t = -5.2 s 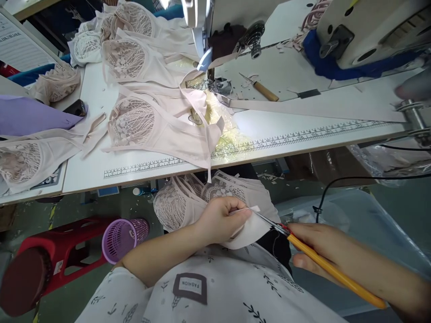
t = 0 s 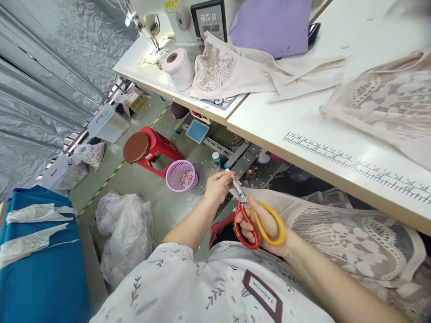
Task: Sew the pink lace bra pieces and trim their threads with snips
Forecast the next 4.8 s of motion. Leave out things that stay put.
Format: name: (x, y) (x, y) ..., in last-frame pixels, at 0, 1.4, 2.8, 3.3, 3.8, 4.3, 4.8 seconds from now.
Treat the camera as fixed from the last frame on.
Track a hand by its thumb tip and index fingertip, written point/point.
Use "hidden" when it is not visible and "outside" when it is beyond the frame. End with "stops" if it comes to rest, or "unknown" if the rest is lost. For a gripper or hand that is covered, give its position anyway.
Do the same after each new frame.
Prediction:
red and yellow handled scissors: (251, 214) hidden hidden hidden hidden hidden outside
pink lace bra piece: (323, 231) outside hidden hidden hidden hidden hidden
pink lace bra piece: (391, 108) hidden outside outside hidden hidden hidden
left hand: (234, 171)/(232, 174) outside outside outside/(409, 311) unknown

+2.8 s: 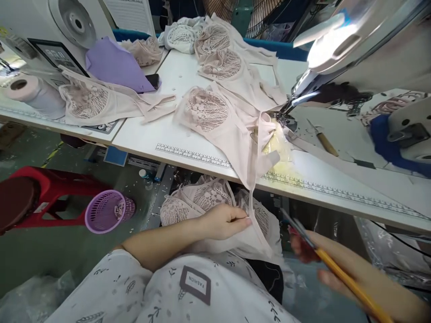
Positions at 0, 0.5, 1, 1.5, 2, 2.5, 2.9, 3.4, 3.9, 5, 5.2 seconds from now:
red and yellow handled scissors: (317, 251) (286, 223) (293, 220) (325, 250) (286, 228) (285, 243) (320, 244) (308, 245) (316, 246) (328, 245) (328, 246)
pink lace bra piece: (232, 242) (220, 242) (247, 238) (302, 251) (302, 244) (322, 266) (298, 242) (279, 239) (277, 236) (298, 236) (304, 237)
left hand: (252, 223)/(232, 226) (242, 223)/(228, 229) (259, 222)/(245, 234) (278, 220)/(275, 224) (292, 250)/(293, 252) (305, 274)/(310, 275) (274, 213)/(256, 220) (270, 213)/(256, 219) (265, 210)/(254, 215) (264, 208)/(258, 209) (262, 203)/(273, 191)
right hand: (314, 265)/(300, 254) (276, 239)/(290, 236) (287, 222)/(276, 226) (302, 243)/(292, 240) (280, 231)/(293, 234) (275, 245)/(289, 244) (312, 259)/(285, 232) (284, 237)/(283, 236) (288, 230)/(287, 234) (302, 231)/(302, 238) (304, 232)/(304, 238)

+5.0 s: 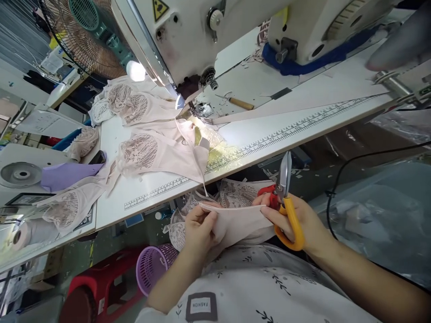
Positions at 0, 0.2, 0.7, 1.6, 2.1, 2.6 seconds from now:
red and yellow handled scissors: (284, 205) (284, 206) (278, 215) (323, 246) (303, 228) (325, 232)
pink lace bra piece: (236, 226) (234, 227) (238, 238) (245, 265) (257, 244) (261, 234)
left hand: (216, 210)/(217, 211) (207, 210)/(205, 196) (240, 217)/(235, 227) (235, 237)/(228, 237) (257, 223)/(257, 227) (263, 217)/(261, 226)
right hand: (257, 208)/(266, 211) (258, 208)/(267, 210) (253, 219)/(255, 214) (264, 251)/(277, 246) (291, 245)/(287, 239) (317, 246)/(336, 246)

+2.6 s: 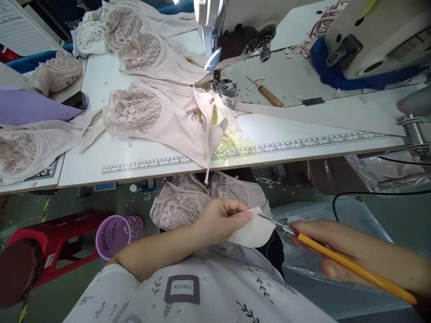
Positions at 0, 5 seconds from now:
pink lace bra piece: (251, 231) (162, 210)
pink lace bra piece: (156, 118) (215, 239)
left hand: (260, 217)/(251, 224) (217, 218)/(200, 231)

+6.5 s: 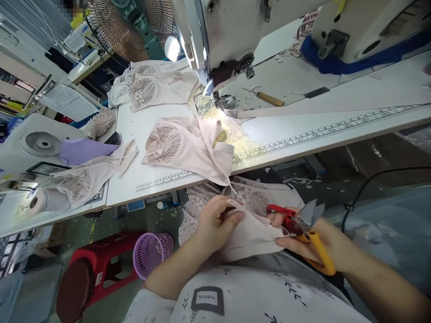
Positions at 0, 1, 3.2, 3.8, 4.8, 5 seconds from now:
red and yellow handled scissors: (307, 231) (306, 223) (340, 214) (335, 217) (317, 227) (323, 230)
pink lace bra piece: (249, 238) (258, 237) (267, 226) (278, 222) (266, 229) (269, 229)
left hand: (241, 212)/(241, 214) (253, 211)/(243, 199) (251, 196)/(243, 206) (262, 213)/(277, 200) (274, 211)/(262, 215) (275, 214)/(267, 218)
right hand: (276, 242)/(276, 231) (282, 237)/(281, 222) (293, 210)/(298, 216) (299, 213)/(315, 226) (280, 225)/(289, 234) (316, 253)/(315, 246)

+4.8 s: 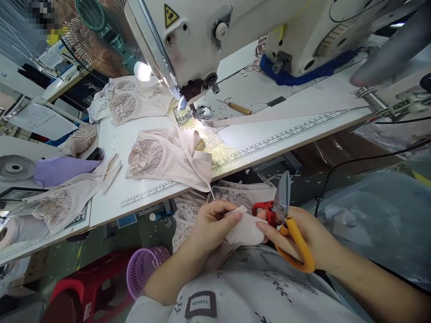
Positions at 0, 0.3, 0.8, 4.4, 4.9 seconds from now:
red and yellow handled scissors: (286, 224) (291, 226) (303, 234) (250, 174) hidden
pink lace bra piece: (244, 231) (251, 231) (259, 230) (202, 234) (202, 234)
pink lace bra piece: (165, 158) (165, 158) (165, 158) (176, 172) (192, 209)
left hand: (246, 214)/(241, 218) (248, 217)/(245, 221) (252, 216)/(245, 223) (148, 164)/(137, 151) (113, 230)/(135, 217)
right hand: (256, 226)/(265, 234) (285, 249)/(288, 241) (293, 260)/(317, 249) (220, 195)/(228, 188) unknown

